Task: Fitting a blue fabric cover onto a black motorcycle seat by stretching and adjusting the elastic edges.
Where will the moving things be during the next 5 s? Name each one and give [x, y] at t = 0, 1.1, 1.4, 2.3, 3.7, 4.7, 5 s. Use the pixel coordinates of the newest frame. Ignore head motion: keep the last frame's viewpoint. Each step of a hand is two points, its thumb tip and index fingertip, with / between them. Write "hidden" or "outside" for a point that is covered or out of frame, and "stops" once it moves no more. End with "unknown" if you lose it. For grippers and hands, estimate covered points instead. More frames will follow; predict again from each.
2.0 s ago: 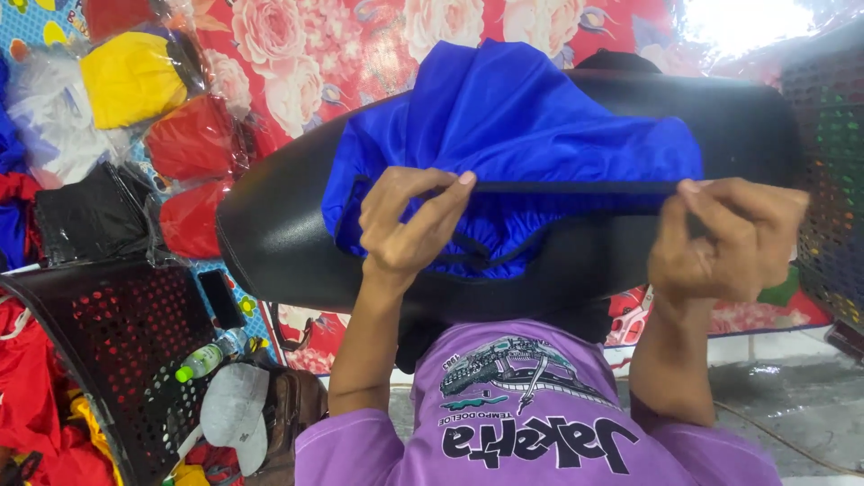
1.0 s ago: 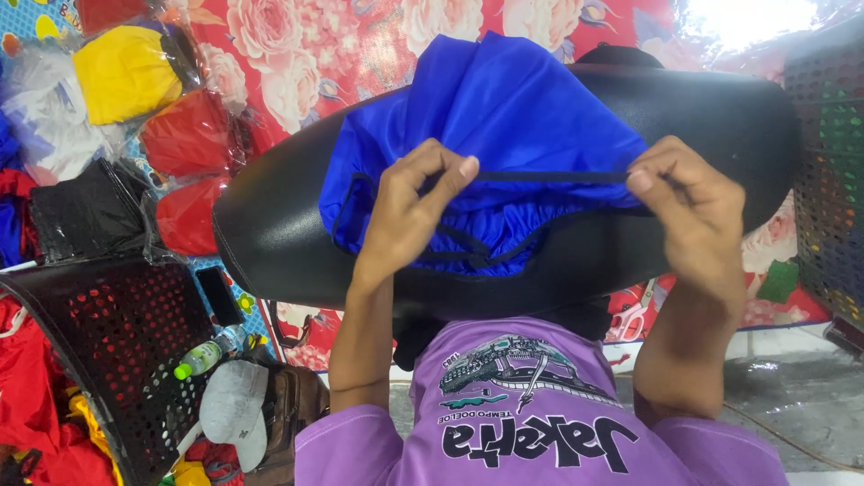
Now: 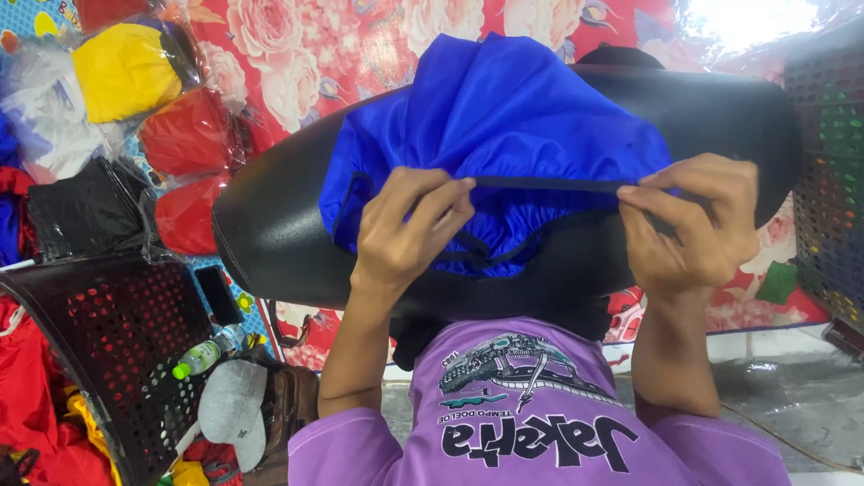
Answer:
blue fabric cover with black elastic edge: [491, 151] [508, 151] [505, 151] [479, 147] [485, 151] [500, 150] [512, 146]
left hand: [461, 179]/[466, 186] [514, 174]/[512, 177] [484, 167]/[485, 176] [490, 188]/[490, 180] [508, 202]/[515, 210] [442, 183]/[440, 203] [424, 177]/[418, 196]
right hand: [632, 164]/[628, 189] [639, 175]/[631, 194] [644, 182]/[631, 188] [596, 180]/[599, 172] [608, 178]/[629, 216] [633, 171]/[628, 182] [686, 161]/[672, 173]

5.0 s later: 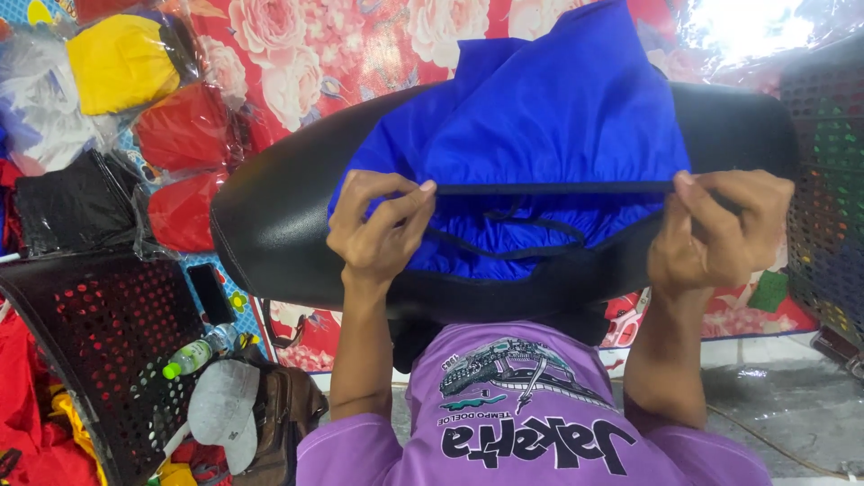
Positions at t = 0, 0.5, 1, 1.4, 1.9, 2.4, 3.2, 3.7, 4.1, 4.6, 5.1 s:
blue fabric cover with black elastic edge: [520, 149] [503, 147] [502, 158] [506, 143] [511, 158] [533, 142] [529, 132] [476, 144] [470, 148] [491, 146] [506, 145]
left hand: [431, 178]/[424, 197] [490, 210]/[484, 197] [461, 185]/[454, 217] [480, 195]/[485, 191] [406, 203]/[428, 214] [512, 198]/[512, 193] [474, 175]/[476, 190] [385, 183]/[386, 197] [389, 185]/[380, 196] [436, 178]/[436, 196] [485, 193]/[476, 189]
right hand: [691, 168]/[678, 179] [609, 187]/[607, 180] [618, 193]/[614, 221] [583, 202]/[586, 190] [609, 201]/[617, 217] [606, 208]/[598, 215] [634, 177]/[614, 186] [636, 159]/[624, 180] [635, 159]/[621, 170] [622, 171]/[618, 199] [604, 187]/[609, 186]

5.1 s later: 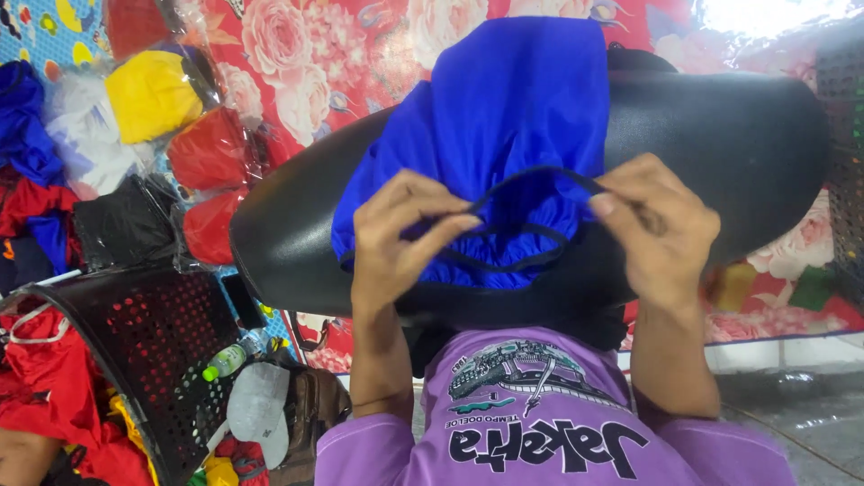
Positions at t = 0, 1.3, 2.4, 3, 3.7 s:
blue fabric cover with black elastic edge: [489, 155] [463, 215] [511, 195] [494, 192] [484, 184]
left hand: [466, 207]/[458, 204] [440, 238]/[422, 226] [496, 206]/[495, 226] [491, 221]/[498, 232] [441, 230]/[437, 229]
right hand: [597, 191]/[603, 191] [614, 268]/[632, 265] [583, 207]/[581, 210] [574, 215]/[573, 223] [636, 197]/[620, 228]

